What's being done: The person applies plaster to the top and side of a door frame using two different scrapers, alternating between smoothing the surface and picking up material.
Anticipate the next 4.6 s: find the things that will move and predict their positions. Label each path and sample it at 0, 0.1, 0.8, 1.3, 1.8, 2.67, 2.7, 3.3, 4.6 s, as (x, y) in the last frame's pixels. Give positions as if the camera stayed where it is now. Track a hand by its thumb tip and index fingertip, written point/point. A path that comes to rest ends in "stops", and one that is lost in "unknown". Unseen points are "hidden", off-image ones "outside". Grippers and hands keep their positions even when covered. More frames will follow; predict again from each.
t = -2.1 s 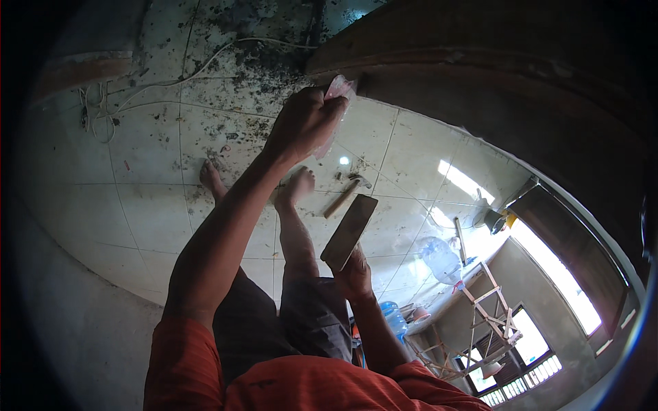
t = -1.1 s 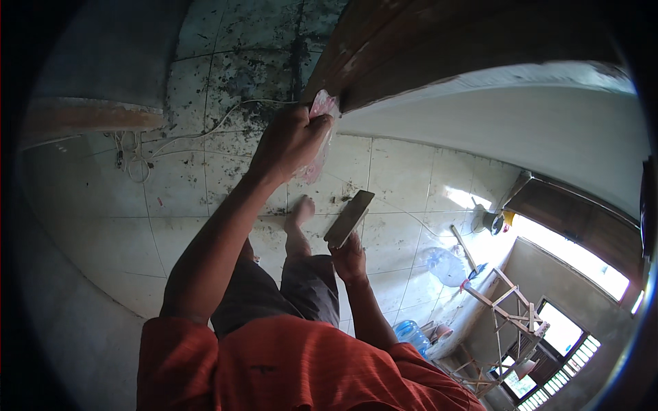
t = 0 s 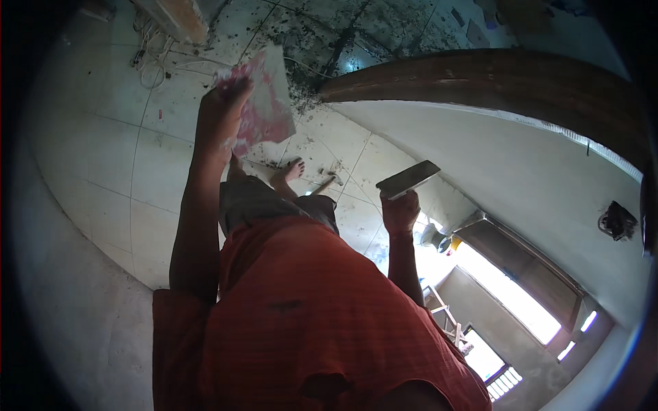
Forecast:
pink plastic scraper: (259, 100) (241, 109) (224, 113) (298, 95) (339, 124) (341, 114) (342, 112) (358, 106) (311, 93)
rectangular metal trowel: (408, 179) (411, 169) (405, 152) (407, 164) (401, 225) (366, 154) (366, 154) (353, 153) (352, 149)
left hand: (250, 83)/(250, 86) (230, 99)/(233, 100) (207, 99)/(213, 99) (286, 87)/(291, 84) (327, 125)/(324, 122) (330, 112)/(329, 109) (332, 111)/(332, 107) (349, 104)/(352, 96) (306, 97)/(308, 93)
right hand: (404, 189)/(399, 182) (414, 180)/(407, 172) (411, 161)/(406, 153) (403, 179)/(405, 164) (388, 229)/(395, 222) (360, 159)/(359, 149) (361, 159)/(360, 150) (347, 160)/(349, 147) (349, 155)/(350, 144)

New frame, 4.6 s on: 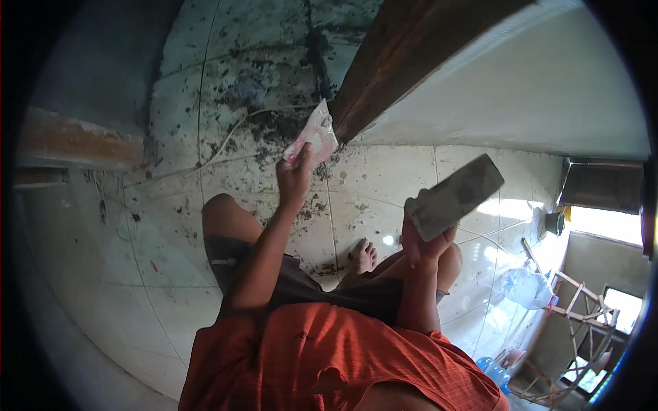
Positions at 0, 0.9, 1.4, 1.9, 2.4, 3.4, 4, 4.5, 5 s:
pink plastic scraper: (315, 136) (371, 125) (335, 165) (326, 162) (317, 148) (320, 144) (329, 135) (336, 120) (303, 122)
rectangular metal trowel: (454, 197) (454, 230) (450, 220) (450, 221) (449, 224) (467, 283) (462, 287) stops
left hand: (309, 147)/(309, 140) (373, 154)/(372, 138) (331, 158)/(330, 164) (323, 154)/(321, 158) (316, 152)/(315, 149) (326, 147)/(320, 143) (335, 138)/(327, 130) (341, 123)/(334, 116) (320, 145)/(311, 130)
right hand: (456, 213)/(445, 190) (457, 232)/(448, 206) (451, 220)/(442, 209) (451, 226)/(442, 212) (454, 229)/(446, 212) (361, 249)/(366, 242) stops

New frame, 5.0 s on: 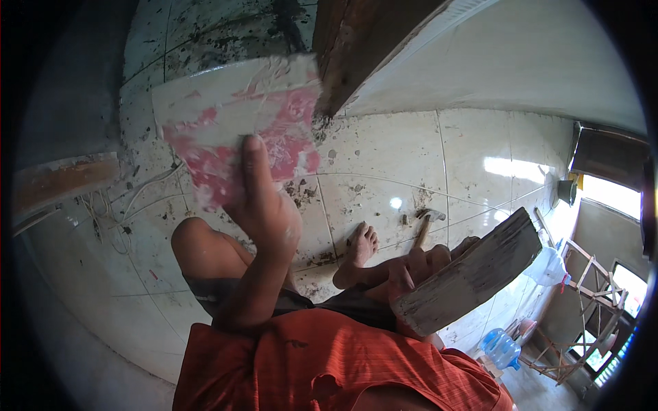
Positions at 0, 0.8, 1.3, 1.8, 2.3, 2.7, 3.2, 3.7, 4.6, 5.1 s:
pink plastic scraper: (243, 125) (369, 156) (316, 144) (317, 133) (320, 133) (319, 130) (320, 127) (322, 121) (247, 126) (280, 154)
rectangular metal trowel: (469, 274) (485, 272) (491, 274) (493, 276) (492, 272) (490, 270) (491, 270) (492, 267) (487, 244) (425, 232)
left hand: (270, 152)/(257, 132) (362, 177)/(357, 148) (316, 141)/(313, 146) (318, 127)/(313, 133) (319, 127)/(313, 130) (321, 122)/(315, 126) (323, 120)/(315, 127) (326, 115)/(316, 119) (304, 45)/(281, 22) (272, 151)/(270, 160)
right hand: (360, 235)/(367, 225) (361, 235)/(365, 227) (360, 235)/(365, 227) (359, 232)/(365, 227) (360, 235)/(364, 227) (360, 234)/(363, 227) (360, 235)/(365, 226) (360, 235)/(364, 227) (384, 237)/(386, 228) (431, 245)/(411, 236)

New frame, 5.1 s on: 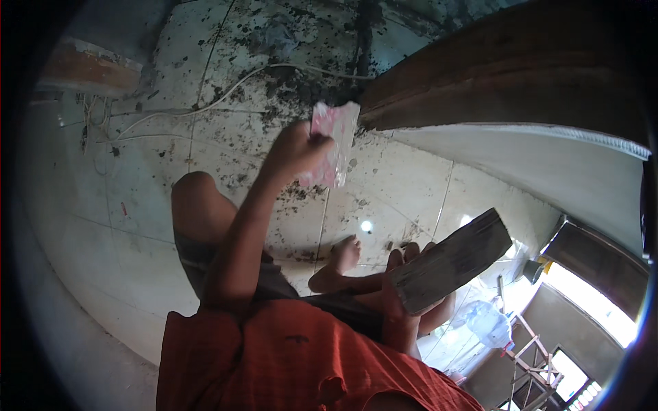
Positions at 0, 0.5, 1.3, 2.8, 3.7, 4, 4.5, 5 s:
pink plastic scraper: (331, 144) (340, 154) outside hidden (607, 288) (614, 298) (605, 314) (603, 303)
rectangular metal trowel: (450, 263) (425, 241) (494, 307) (478, 409) (496, 391) (510, 381) (506, 391) (541, 365)
left hand: (326, 138)/(317, 145) (335, 153)/(327, 159) outside unknown
right hand: (450, 274)/(439, 263) (430, 262)/(412, 236) (509, 317)/(495, 311) outside/(478, 408) (494, 394)/(496, 387) (505, 389)/(508, 382) (505, 393)/(506, 389) (538, 372)/(540, 364)

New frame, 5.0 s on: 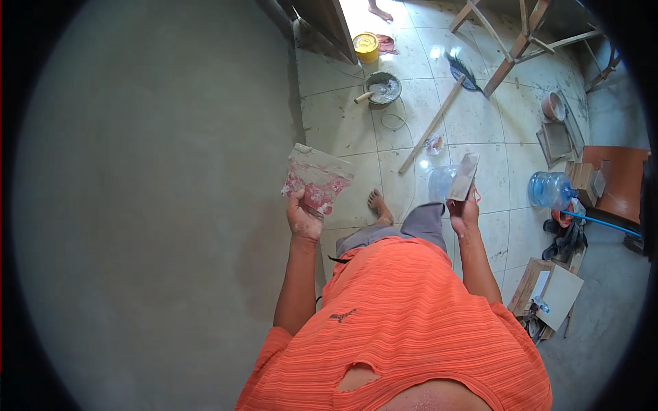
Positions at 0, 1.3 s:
pink plastic scraper: (317, 179) (296, 181)
rectangular metal trowel: (464, 178) (378, 126)
left hand: (302, 192)/(307, 181) (295, 202)/(295, 198)
right hand: (474, 184)/(463, 178) (378, 131)/(387, 125)

